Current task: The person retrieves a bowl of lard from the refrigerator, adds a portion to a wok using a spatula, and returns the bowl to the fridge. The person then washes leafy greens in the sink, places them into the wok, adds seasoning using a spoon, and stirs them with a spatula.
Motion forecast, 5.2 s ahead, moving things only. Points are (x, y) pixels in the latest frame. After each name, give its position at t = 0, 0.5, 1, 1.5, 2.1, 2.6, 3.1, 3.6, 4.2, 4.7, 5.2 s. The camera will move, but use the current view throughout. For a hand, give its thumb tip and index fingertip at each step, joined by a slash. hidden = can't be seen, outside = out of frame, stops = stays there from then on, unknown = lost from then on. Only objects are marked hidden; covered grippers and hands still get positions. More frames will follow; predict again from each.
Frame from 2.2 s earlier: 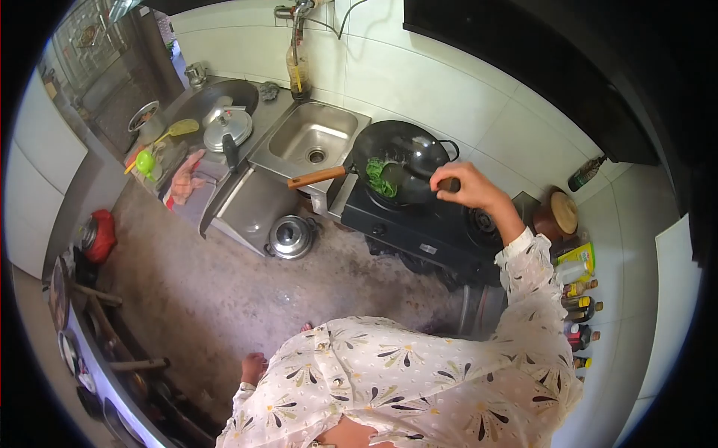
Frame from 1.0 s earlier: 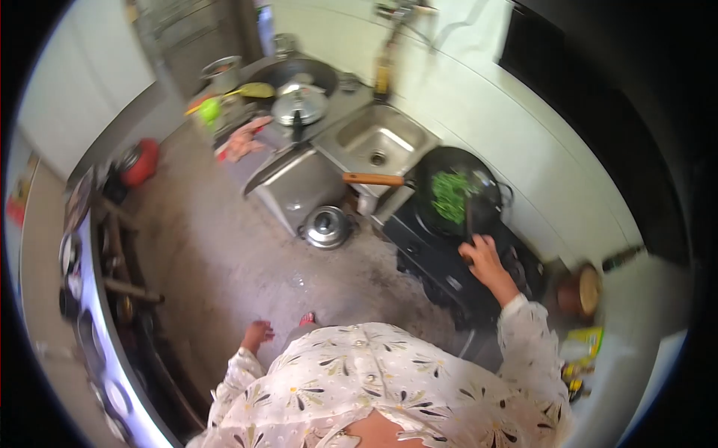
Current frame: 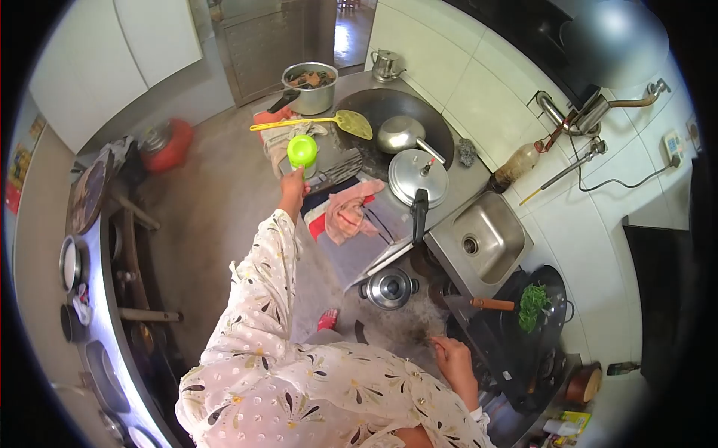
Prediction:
seasoning jar with green flip lid: (303, 155) (298, 144) (397, 198) (444, 231) (459, 239) (466, 243) (473, 250) (473, 254) (472, 254) (474, 254) (478, 259)
small green plastic spoon: hidden hidden (399, 200) (458, 233) (470, 247) (482, 253) (483, 259) (486, 261) (482, 262) (480, 262) (506, 273)
left hand: (301, 166)/(302, 172) (297, 156)/(301, 167) (374, 214)/(375, 226) (416, 246)/(418, 253) (432, 251)/(432, 254) (440, 253)/(438, 258) (448, 259)/(446, 262) (447, 262)/(447, 265) stops
right hand: (439, 347)/(436, 341) (427, 308)/(423, 300) (444, 226)/(450, 210) (463, 245)/(466, 237) (478, 252)/(477, 250) (493, 258)/(490, 256) (492, 265)/(492, 262) (494, 268)/(496, 264) (491, 269)/(491, 265) (491, 267)/(489, 265) (519, 285)/(516, 282)

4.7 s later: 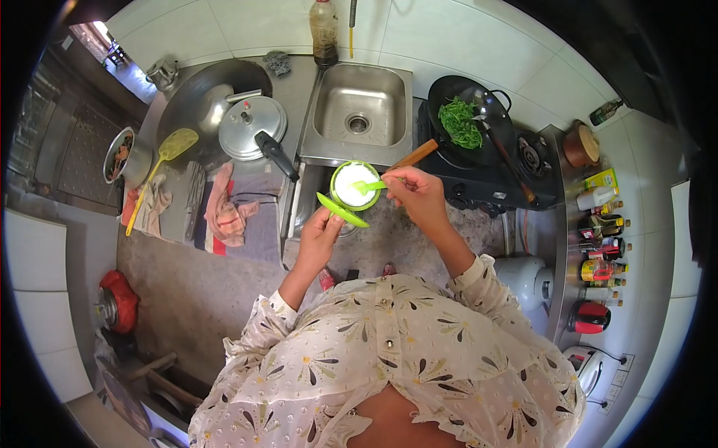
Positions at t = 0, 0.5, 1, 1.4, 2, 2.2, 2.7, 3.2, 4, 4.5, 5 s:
long-handled metal spatula: (503, 153) (503, 153) (503, 153) (503, 153) (503, 153) (503, 153) (503, 153) (503, 153) (519, 153) (530, 131) (530, 146)
seasoning jar with green flip lid: (355, 187) (368, 184) (392, 186) (394, 180) (358, 191) (329, 195) (188, 249) (131, 226) (218, 239) stops
small green plastic spoon: (371, 186) (417, 165) (505, 109) (504, 111) (464, 115) (356, 165) hidden hidden hidden hidden hidden
leafy greens: (460, 123) (460, 123) (460, 123) (460, 123) (460, 123) (460, 123) (460, 123) (460, 123) (460, 123) (480, 132) (483, 124)
left hand: (341, 215)/(346, 214) (347, 214)/(351, 217) (353, 218)/(356, 225) (353, 218)/(357, 224) (338, 220)/(344, 228) (317, 222)/(324, 230) (209, 250)/(222, 258) (163, 230)/(171, 237) (347, 346)/(342, 345) (380, 329)/(377, 327) (380, 345)/(377, 345)
right hand: (389, 181)/(385, 178) (443, 163)/(437, 162) (515, 111)/(513, 113) (515, 110)/(513, 114) (483, 120)/(479, 120) (386, 161)/(381, 153) (303, 238)/(286, 217) (465, 222)/(462, 214) (538, 186)/(534, 184) (546, 111)/(544, 117) (539, 158)/(539, 152)

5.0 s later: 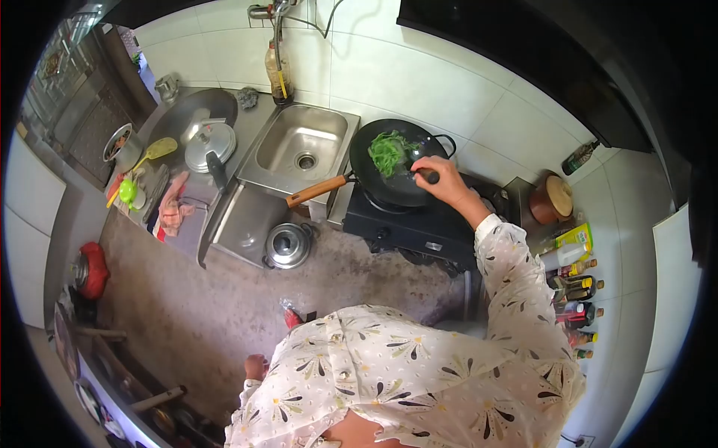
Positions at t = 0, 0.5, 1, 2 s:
long-handled metal spatula: (417, 167) (397, 189) (403, 176) (400, 177)
leafy greens: (388, 152) (392, 168) (395, 166) (387, 172)
left hand: (265, 359)/(263, 358) (262, 347)/(261, 345) (266, 346)/(265, 343) (268, 352)/(267, 350)
right hand: (419, 176)/(418, 170) (407, 224)/(403, 220) (406, 211)/(400, 208) (408, 205)/(402, 201)

